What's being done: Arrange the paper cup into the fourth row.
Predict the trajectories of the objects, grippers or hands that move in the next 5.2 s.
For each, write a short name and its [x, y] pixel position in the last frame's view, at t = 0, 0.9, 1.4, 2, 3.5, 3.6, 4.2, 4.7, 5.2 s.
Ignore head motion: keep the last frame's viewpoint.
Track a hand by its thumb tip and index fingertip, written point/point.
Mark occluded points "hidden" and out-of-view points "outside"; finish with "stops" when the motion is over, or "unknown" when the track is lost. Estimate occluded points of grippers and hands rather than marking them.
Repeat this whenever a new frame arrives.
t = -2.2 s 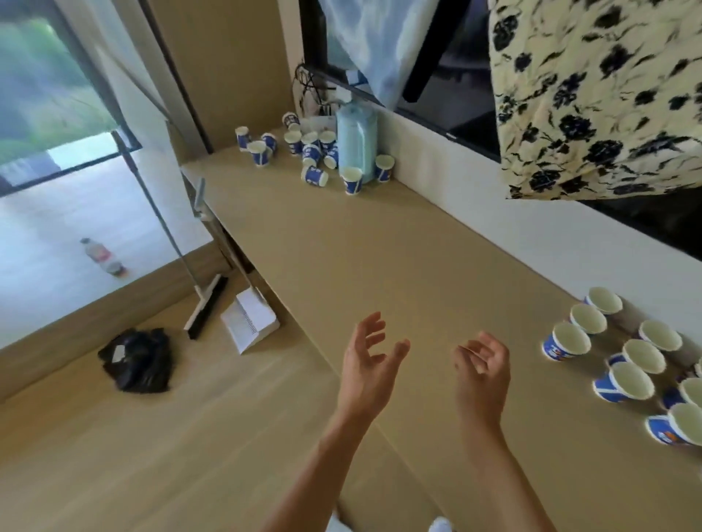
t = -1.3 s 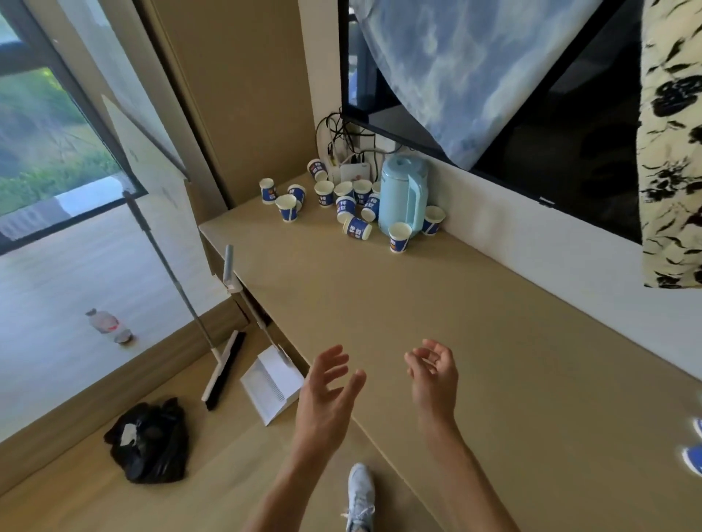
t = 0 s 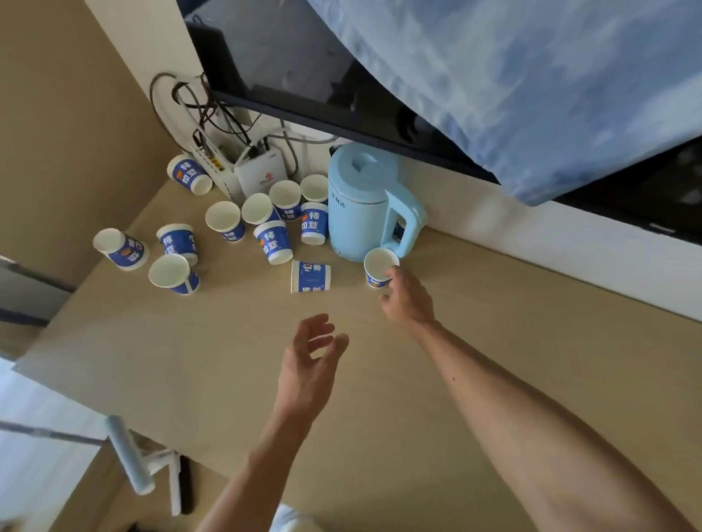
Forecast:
blue and white paper cup: [381, 268] [409, 297] [366, 304] [358, 314] outside outside outside outside outside
blue and white paper cup: [412, 222] [412, 222] [416, 215] [453, 277] outside outside outside outside outside
left hand: [344, 334]/[332, 317] [426, 321]/[404, 286] [384, 326]/[364, 293] [374, 340]/[357, 306] outside outside outside outside outside
right hand: [387, 296]/[389, 275] [444, 305]/[443, 280] [433, 240]/[424, 214] [464, 292]/[465, 288] outside outside outside outside outside

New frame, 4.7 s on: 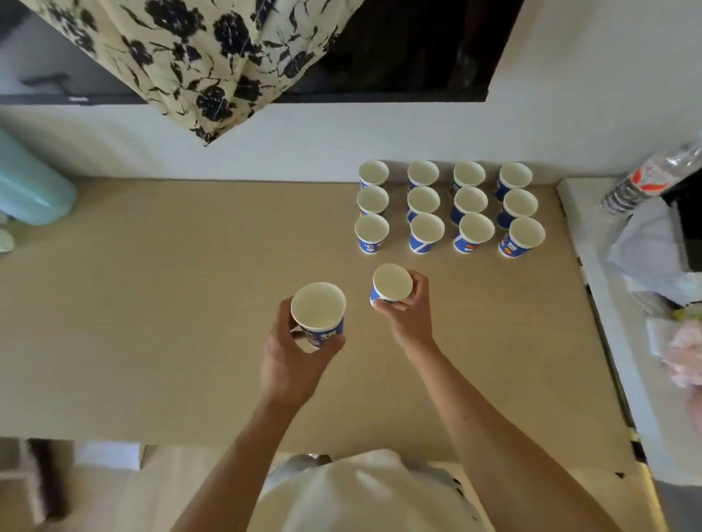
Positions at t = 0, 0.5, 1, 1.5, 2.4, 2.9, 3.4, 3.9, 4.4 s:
blue and white paper cup: [319, 314] [352, 324] [354, 318] [389, 301] [429, 264] stops
blue and white paper cup: [391, 286] [377, 270] [372, 263] stops
left hand: [346, 341]/[315, 305] [378, 346]/[346, 313] [382, 342]/[346, 311] [405, 324]/[379, 287] [395, 338]/[367, 301] [390, 337]/[356, 301] [223, 376]/[174, 351] outside outside
right hand: [377, 304]/[401, 278] [367, 287]/[381, 261] [364, 281]/[376, 257] [401, 319]/[393, 288] [418, 279]/[436, 261] [428, 308]/[451, 281] [301, 348]/[314, 316] [40, 443]/[53, 397] outside

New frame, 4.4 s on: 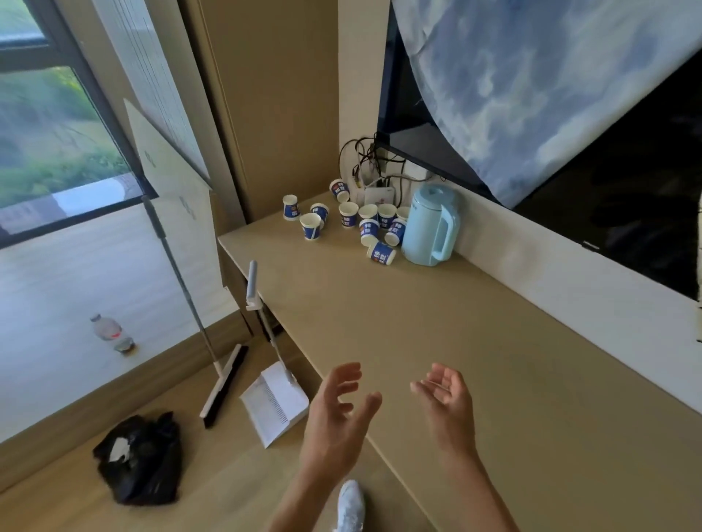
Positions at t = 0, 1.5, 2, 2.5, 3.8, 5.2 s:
blue and white paper cup: [382, 253] [382, 253] [379, 254] [378, 257] outside outside
blue and white paper cup: [310, 226] [314, 223] [321, 220] [333, 219] [571, 513] outside
left hand: [377, 392]/[364, 370] [320, 231]/[307, 211] [327, 225]/[319, 210] [340, 223]/[333, 210] outside/[581, 487] outside
right hand: [411, 385]/[429, 369] [365, 244]/[378, 239] [372, 259]/[382, 240] [364, 252]/[382, 247] outside outside

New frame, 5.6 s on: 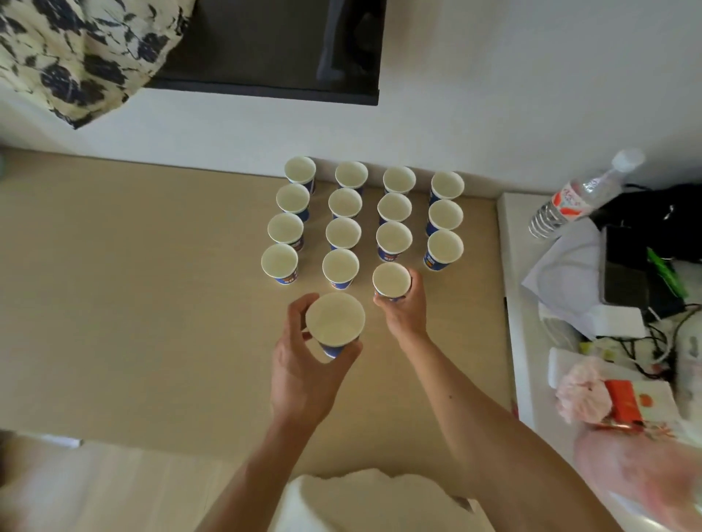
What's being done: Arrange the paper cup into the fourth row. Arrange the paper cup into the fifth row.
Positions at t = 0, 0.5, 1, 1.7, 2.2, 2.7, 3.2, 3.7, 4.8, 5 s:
blue and white paper cup: [335, 324] [342, 338] [365, 325] [445, 293] [444, 282] stops
left hand: [359, 345]/[321, 303] [367, 358]/[329, 317] [385, 343]/[355, 303] [411, 357]/[373, 306] [398, 351]/[362, 309] [367, 350]/[330, 314] [201, 384]/[175, 361] outside outside outside
right hand: [375, 298]/[396, 276] [378, 288]/[396, 267] [395, 330]/[409, 289] [426, 309]/[449, 287] [425, 299]/[447, 278] [422, 337]/[447, 319] [274, 340]/[290, 305] outside outside outside

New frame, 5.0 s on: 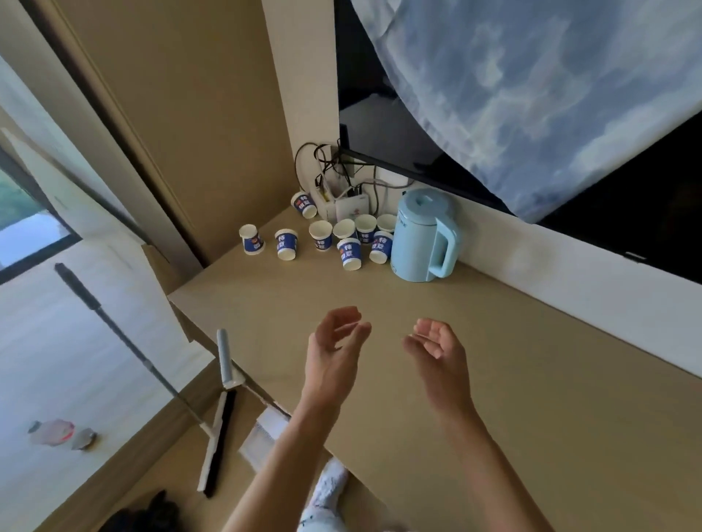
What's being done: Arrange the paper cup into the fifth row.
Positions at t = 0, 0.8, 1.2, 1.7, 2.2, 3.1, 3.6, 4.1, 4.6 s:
blue and white paper cup: [350, 253] [349, 251] [349, 254] [368, 268] [388, 273] [418, 300] [529, 403] outside outside
blue and white paper cup: [344, 231] [344, 231] [344, 231] [344, 231] [348, 232] [369, 266] [454, 353] outside outside
left hand: [366, 324]/[364, 314] [359, 251]/[336, 260] [358, 258]/[344, 262] [372, 282]/[365, 270] [354, 238]/[344, 212] [373, 276]/[366, 237] [464, 383]/[459, 330] outside outside
right hand: [404, 337]/[416, 321] [399, 318]/[408, 309] [392, 298]/[402, 291] [360, 261]/[376, 270] [380, 265]/[397, 272] [408, 298]/[434, 299] [506, 392]/[554, 398] outside outside

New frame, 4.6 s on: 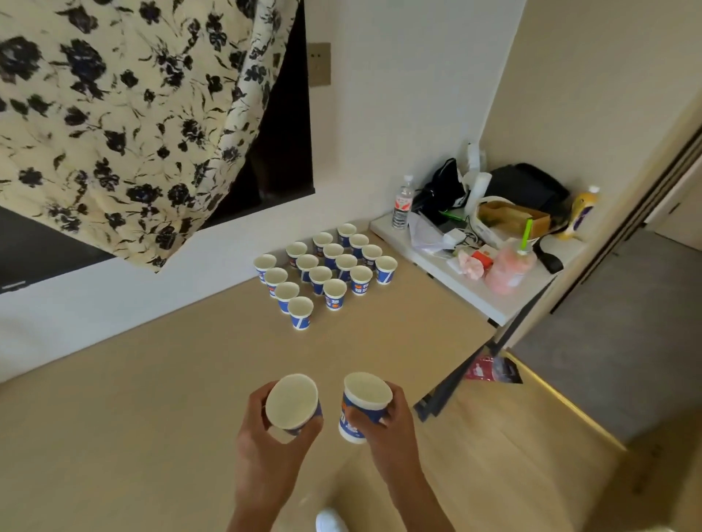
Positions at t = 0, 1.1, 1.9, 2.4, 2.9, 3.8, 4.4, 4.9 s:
blue and white paper cup: [364, 406] [324, 327] [315, 327] stops
blue and white paper cup: [294, 404] [309, 316] [316, 323] [336, 301] [358, 297] [353, 301] stops
left hand: [322, 424]/[290, 390] [326, 325]/[297, 315] [333, 335]/[303, 327] [350, 315]/[325, 305] [368, 312]/[335, 298] [361, 319]/[337, 310] [311, 329]/[286, 327] [157, 499]/[116, 509]
right hand: [343, 415]/[368, 386] [324, 342]/[320, 323] [319, 343]/[313, 321] [356, 338]/[340, 312] [356, 321]/[354, 299] [355, 326]/[356, 303] [335, 347]/[331, 324] [197, 421]/[187, 385]

